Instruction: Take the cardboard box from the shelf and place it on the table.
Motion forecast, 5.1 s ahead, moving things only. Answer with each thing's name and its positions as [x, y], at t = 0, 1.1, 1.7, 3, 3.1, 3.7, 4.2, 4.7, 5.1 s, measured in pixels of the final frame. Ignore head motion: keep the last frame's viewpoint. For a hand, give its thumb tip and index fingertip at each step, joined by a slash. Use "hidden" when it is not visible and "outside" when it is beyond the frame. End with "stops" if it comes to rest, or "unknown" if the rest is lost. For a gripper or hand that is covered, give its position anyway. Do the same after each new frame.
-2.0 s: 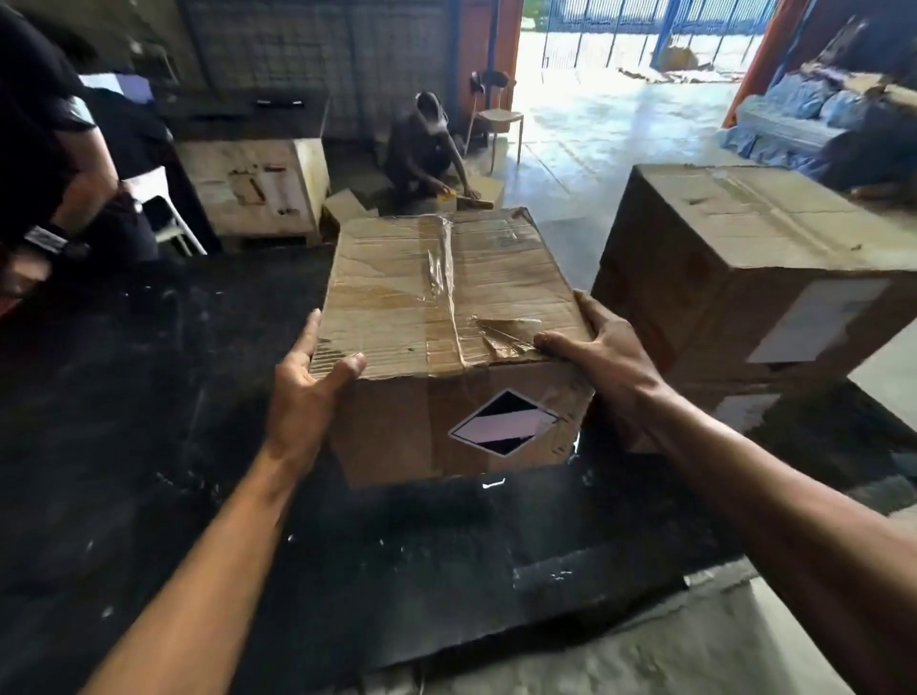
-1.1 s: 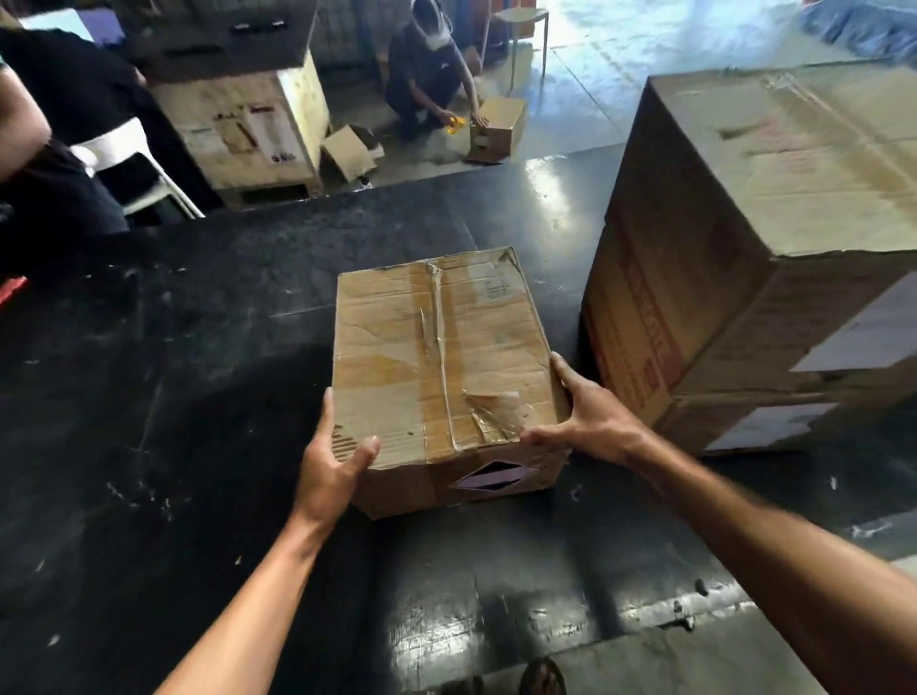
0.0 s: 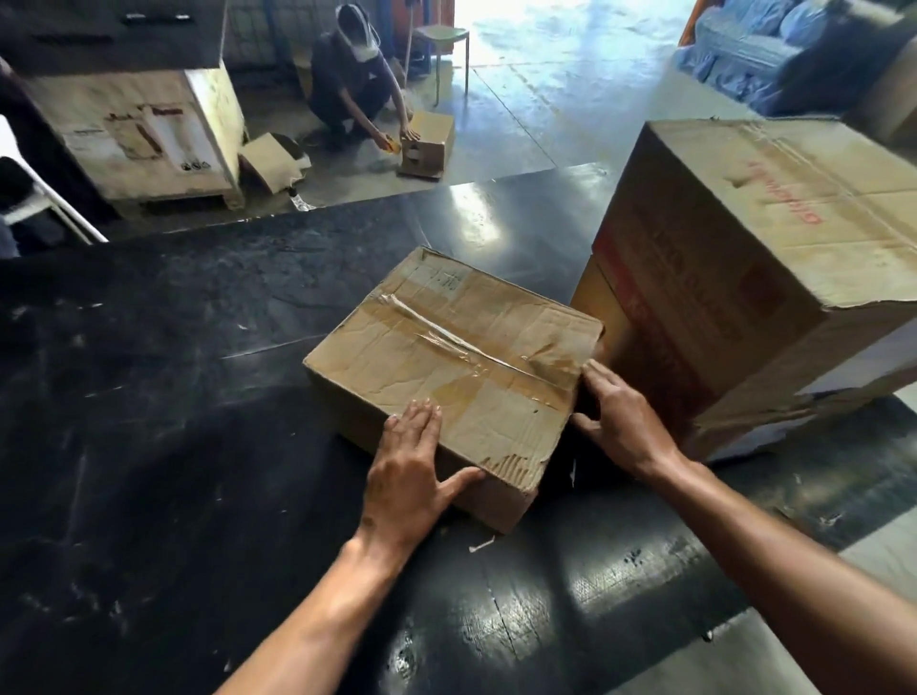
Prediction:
worn cardboard box with brown tape and diamond label: [456, 375] [437, 374] [442, 363] [459, 403] [460, 403] [488, 411] [525, 450] [548, 480] [548, 480]
left hand: [481, 473]/[438, 424] [384, 482]/[357, 394] [387, 472]/[383, 389] [391, 480]/[327, 394] [395, 480]/[331, 397] [433, 503]/[373, 435] [473, 542]/[432, 469] [561, 602]/[507, 525] outside/[901, 652]
right hand: [571, 419]/[581, 359] [547, 422]/[554, 345] [528, 407]/[547, 350] [541, 510]/[566, 398] [552, 501]/[569, 397] [605, 476]/[612, 415] [638, 499]/[659, 437] [759, 601]/[789, 543] outside

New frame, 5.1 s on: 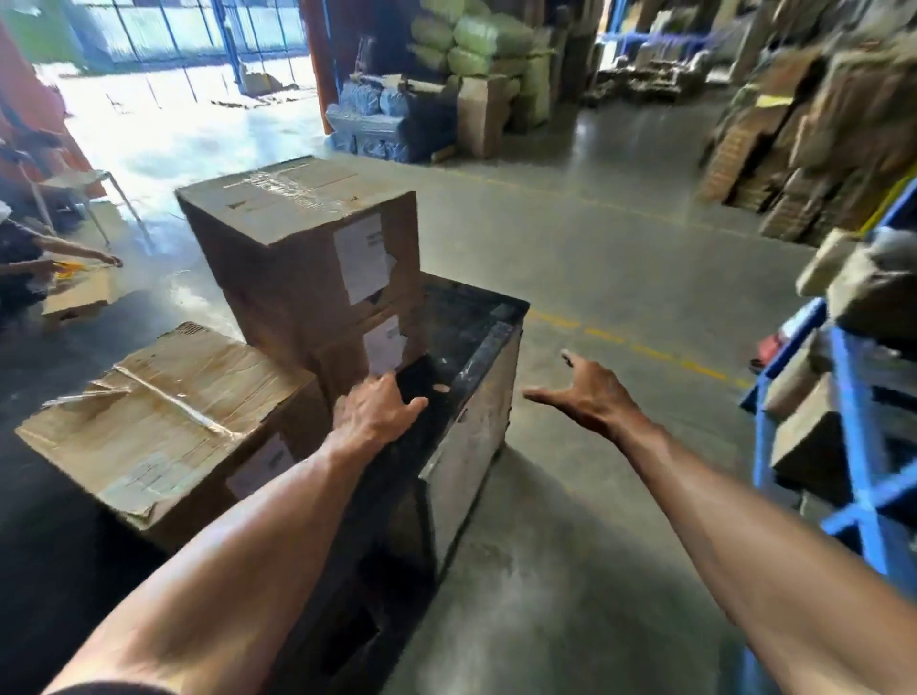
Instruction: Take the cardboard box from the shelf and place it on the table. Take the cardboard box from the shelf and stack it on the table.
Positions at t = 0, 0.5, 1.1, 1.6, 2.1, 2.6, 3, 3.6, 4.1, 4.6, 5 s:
left hand: [428, 398]/[395, 388] [762, 319]/[717, 296] outside unknown
right hand: [521, 391]/[564, 351] outside unknown

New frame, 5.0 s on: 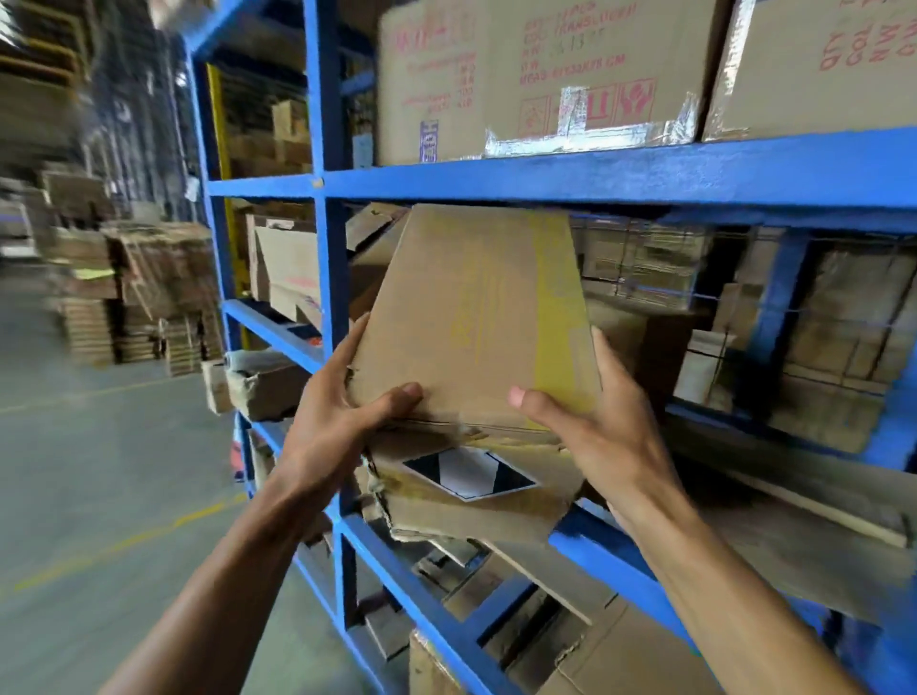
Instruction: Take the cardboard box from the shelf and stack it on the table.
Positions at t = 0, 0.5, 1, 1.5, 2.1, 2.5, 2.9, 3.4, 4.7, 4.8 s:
cardboard box with yellow stripe and diamond label: [476, 373] [52, 463] outside hidden hidden hidden hidden hidden hidden hidden
left hand: [420, 395]/[384, 317] outside unknown
right hand: [509, 395]/[551, 322] [117, 477]/[151, 386] outside unknown

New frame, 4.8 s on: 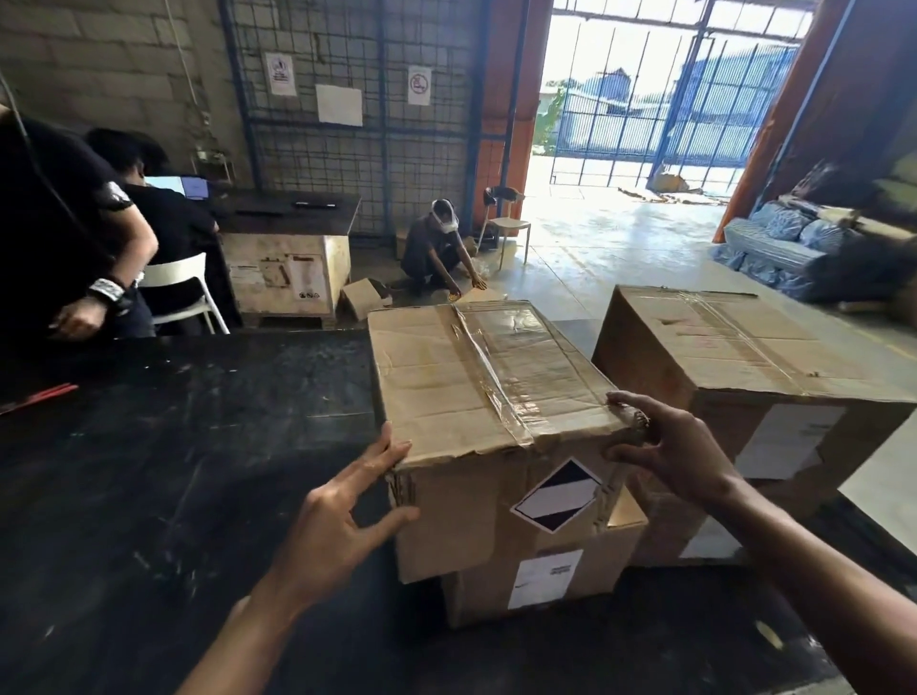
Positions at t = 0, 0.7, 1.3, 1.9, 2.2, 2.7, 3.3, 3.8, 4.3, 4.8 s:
cardboard box with yellow stripe and diamond label: [499, 430] [499, 402] [505, 383] [498, 377] [498, 376] [514, 385] [501, 376] [498, 379] [479, 373] [524, 381]
left hand: [417, 522]/[407, 439] [479, 464]/[475, 395] [483, 413]/[465, 359] [415, 383]/[391, 344] [413, 392]/[396, 344] [427, 433]/[436, 380] [478, 434]/[474, 384] [418, 377]/[398, 319] [417, 382]/[391, 338] [477, 399]/[432, 347]
right hand: [609, 466]/[605, 395] [608, 421]/[619, 372] [534, 453]/[572, 389] [560, 440]/[586, 377] [583, 437]/[589, 369] [598, 416]/[613, 368] [550, 429]/[574, 377] [472, 450]/[514, 394] [537, 421]/[577, 368] [588, 415]/[613, 373]

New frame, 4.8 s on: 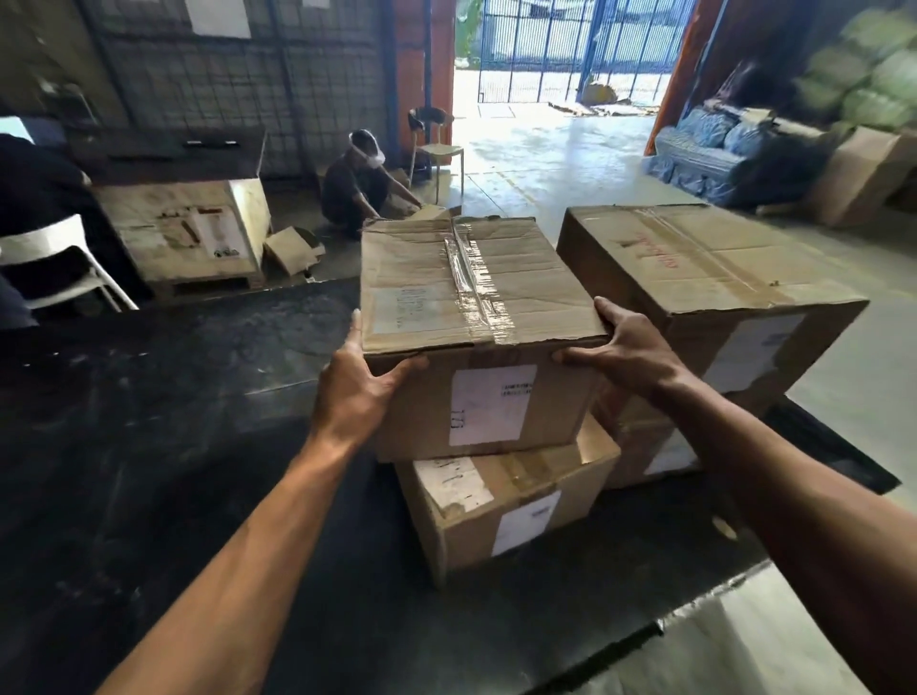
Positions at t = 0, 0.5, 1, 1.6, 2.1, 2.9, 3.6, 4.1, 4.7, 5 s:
cardboard box with yellow stripe and diamond label: [480, 332] [538, 372] stops
left hand: [429, 360]/[368, 305] [491, 419]/[403, 350] [657, 435]/[616, 377] outside unknown
right hand: [553, 361]/[574, 309] [633, 393]/[656, 343] [756, 454]/[803, 396] outside unknown

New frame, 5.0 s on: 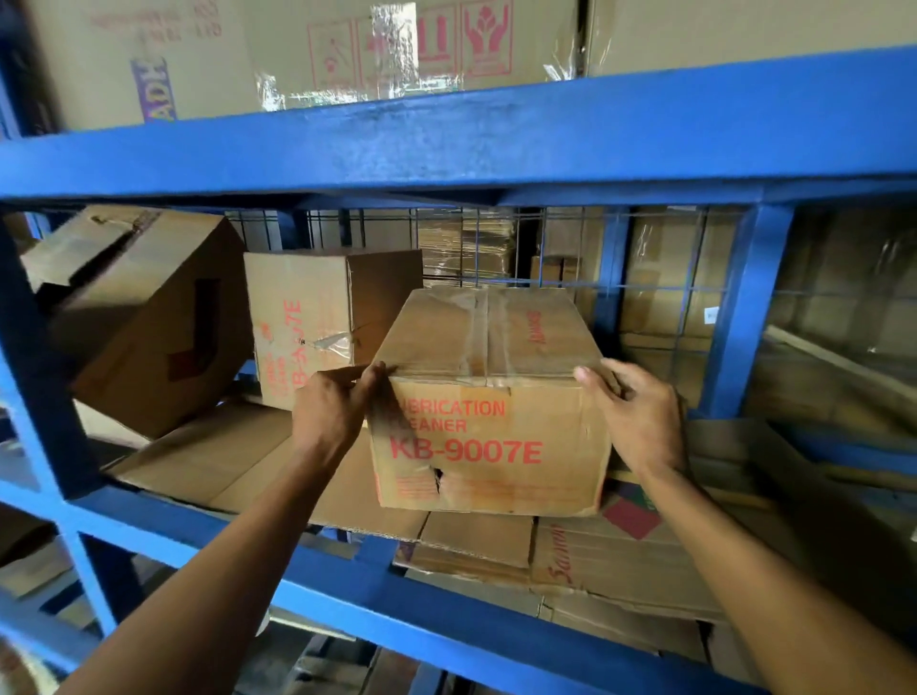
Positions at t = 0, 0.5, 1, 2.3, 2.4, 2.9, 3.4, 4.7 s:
KB-9007E lubrication cleaner cardboard box: [490, 401] [491, 404] [505, 413] hidden hidden hidden hidden hidden
left hand: [381, 362]/[380, 381] [391, 369]/[388, 347] [422, 382]/[397, 351] unknown
right hand: [576, 369]/[596, 360] [567, 375]/[576, 340] [592, 382]/[607, 345] unknown

